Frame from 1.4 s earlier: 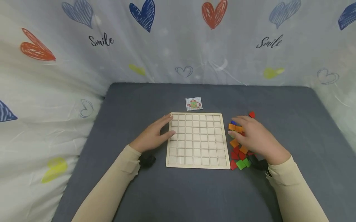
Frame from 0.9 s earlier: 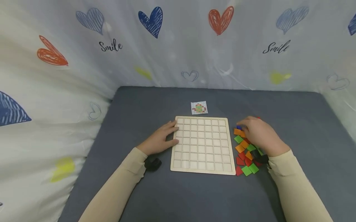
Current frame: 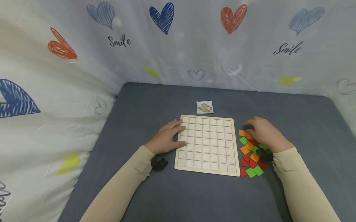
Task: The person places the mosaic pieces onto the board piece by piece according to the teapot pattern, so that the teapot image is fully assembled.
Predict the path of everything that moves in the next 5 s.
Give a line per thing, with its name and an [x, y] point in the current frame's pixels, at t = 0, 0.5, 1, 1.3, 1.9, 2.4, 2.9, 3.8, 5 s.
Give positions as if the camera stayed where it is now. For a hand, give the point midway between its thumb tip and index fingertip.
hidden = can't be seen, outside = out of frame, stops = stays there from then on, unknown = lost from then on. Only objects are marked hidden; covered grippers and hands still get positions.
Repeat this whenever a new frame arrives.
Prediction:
blue semicircle tile: [246, 128] [249, 129] [249, 128] [248, 127] [231, 120] [214, 119] [208, 121] stops
right hand: [244, 129] [247, 129] [247, 131] [247, 131] [231, 123] [213, 122] [206, 123] [205, 125] [230, 125]

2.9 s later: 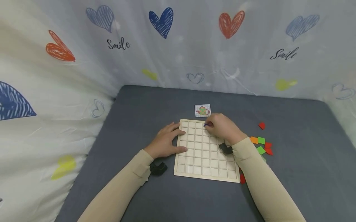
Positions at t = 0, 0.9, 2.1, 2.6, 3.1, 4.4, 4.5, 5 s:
orange square tile: [240, 136] [240, 136] [240, 136] [240, 136] [239, 136] [222, 127] [219, 128] [208, 129]
right hand: [204, 127] [203, 128] [228, 128] [236, 132] [238, 137] [223, 128] [219, 128] [208, 130]

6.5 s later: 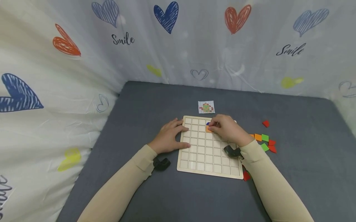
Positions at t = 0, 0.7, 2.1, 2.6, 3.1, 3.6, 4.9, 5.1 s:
red quarter-circle tile: [266, 123] [266, 123] [266, 123] [266, 123] [266, 123] [266, 120] [248, 122] [242, 121]
right hand: [207, 129] [207, 129] [229, 125] [245, 123] [261, 122] [263, 122] [246, 122] [241, 122]

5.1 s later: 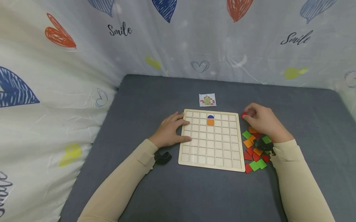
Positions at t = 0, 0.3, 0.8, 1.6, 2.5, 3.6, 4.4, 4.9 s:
red quarter-circle tile: [245, 114] [235, 116] [222, 121] [218, 123] stops
right hand: [243, 115] [234, 117] [220, 121] [217, 122] [211, 118] [224, 119] [239, 147] [244, 159]

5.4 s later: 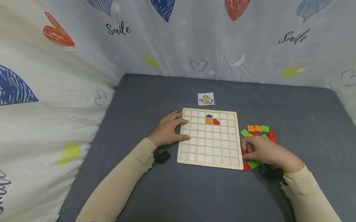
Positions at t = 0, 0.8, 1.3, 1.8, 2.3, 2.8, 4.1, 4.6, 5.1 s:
red quarter-circle tile: [245, 152] [239, 130] [225, 121] [211, 114] [202, 116] [201, 120] stops
right hand: [242, 156] [234, 136] [222, 126] [209, 115] [201, 116] [198, 119] [199, 120] [200, 120] [213, 117]

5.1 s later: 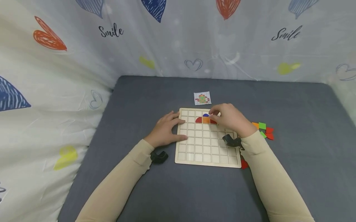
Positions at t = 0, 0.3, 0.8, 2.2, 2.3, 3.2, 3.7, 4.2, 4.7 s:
green square tile: hidden hidden hidden [237, 124] [234, 123] [213, 121] [213, 126] stops
right hand: [208, 116] [218, 119] [232, 128] [234, 126] [233, 125] [211, 123] [212, 126] stops

